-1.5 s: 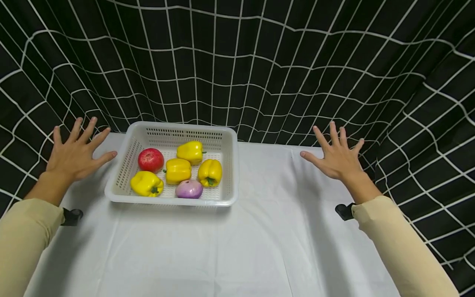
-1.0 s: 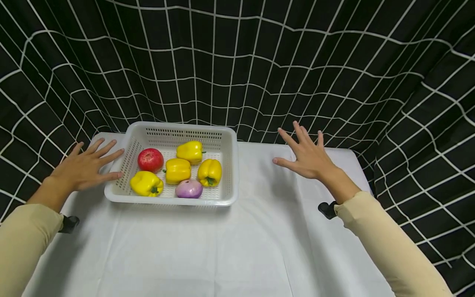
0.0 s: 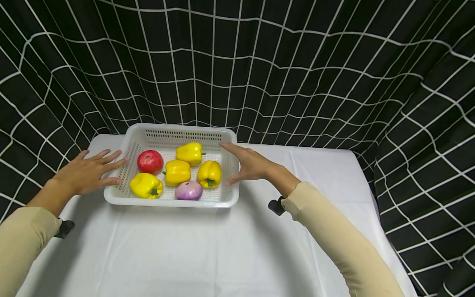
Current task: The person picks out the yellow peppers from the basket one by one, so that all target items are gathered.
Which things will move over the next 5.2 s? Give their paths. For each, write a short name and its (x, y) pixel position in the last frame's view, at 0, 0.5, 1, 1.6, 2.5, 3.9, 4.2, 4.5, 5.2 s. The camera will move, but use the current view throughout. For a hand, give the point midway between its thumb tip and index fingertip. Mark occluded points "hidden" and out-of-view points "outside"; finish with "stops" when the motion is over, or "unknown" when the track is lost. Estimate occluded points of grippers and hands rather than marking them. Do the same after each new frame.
yellow bell pepper: (209, 174) (209, 174) (209, 174) (209, 176) (206, 177) (256, 139) (274, 141) (289, 148) (296, 169)
right hand: (234, 161) (221, 160) (219, 163) (218, 167) (217, 171) (265, 136) (281, 139) (294, 145) (301, 163)

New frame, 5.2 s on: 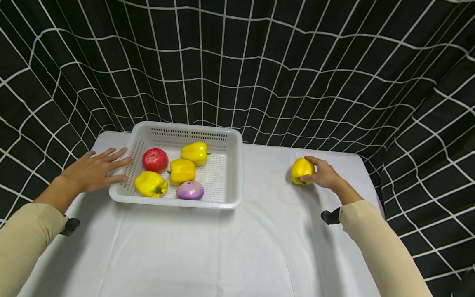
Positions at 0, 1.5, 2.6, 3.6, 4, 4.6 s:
right hand: (306, 166) (301, 159) (252, 140) (221, 150) (217, 152) (213, 151)

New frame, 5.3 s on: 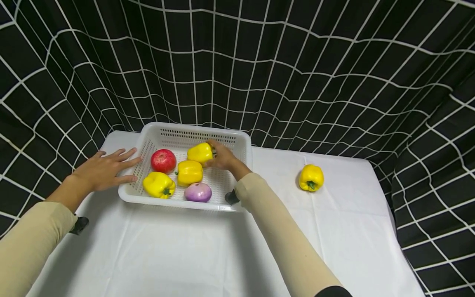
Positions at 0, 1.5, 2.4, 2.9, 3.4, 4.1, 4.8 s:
yellow bell pepper: (200, 153) (216, 137) (264, 138) (275, 151) (277, 164) stops
right hand: (219, 152) (236, 136) (281, 137) (290, 148) (291, 160) (289, 160) (278, 138)

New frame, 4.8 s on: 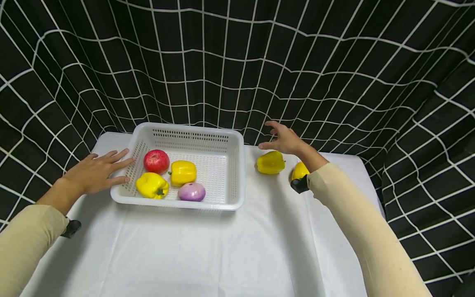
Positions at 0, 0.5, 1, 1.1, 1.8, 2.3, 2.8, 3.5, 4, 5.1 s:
yellow bell pepper: (183, 173) (183, 173) (183, 173) (183, 173) (183, 173) (183, 173) (184, 172) (187, 171) (191, 169) (222, 157)
right hand: (270, 137) (246, 138) (226, 149) (222, 151) (202, 163) (196, 166) (199, 167) (203, 165) (207, 163) (235, 152)

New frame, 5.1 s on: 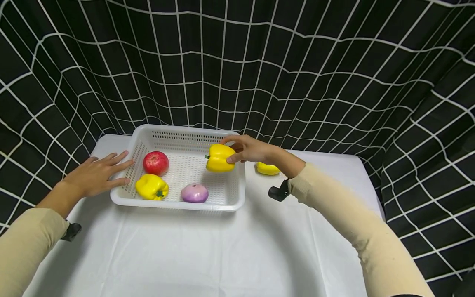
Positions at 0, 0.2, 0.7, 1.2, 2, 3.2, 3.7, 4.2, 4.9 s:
yellow bell pepper: (221, 158) (236, 161) (271, 168) (294, 188) (300, 197) stops
right hand: (234, 153) (248, 157) (281, 163) (301, 180) (309, 188) (298, 163) (264, 149) (226, 158) (194, 173)

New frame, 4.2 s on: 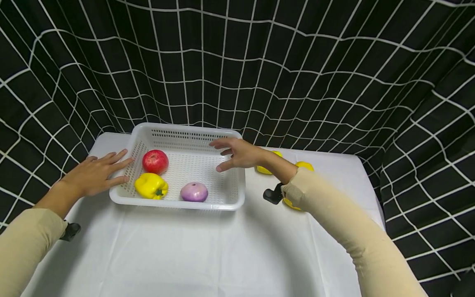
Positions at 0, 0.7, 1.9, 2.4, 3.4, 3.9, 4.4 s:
yellow bell pepper: (151, 186) (151, 186) (151, 186) (149, 185) (175, 177) (214, 161) (248, 152)
right hand: (226, 157) (194, 172) (170, 183) (167, 183) (191, 175) (231, 161) (262, 153)

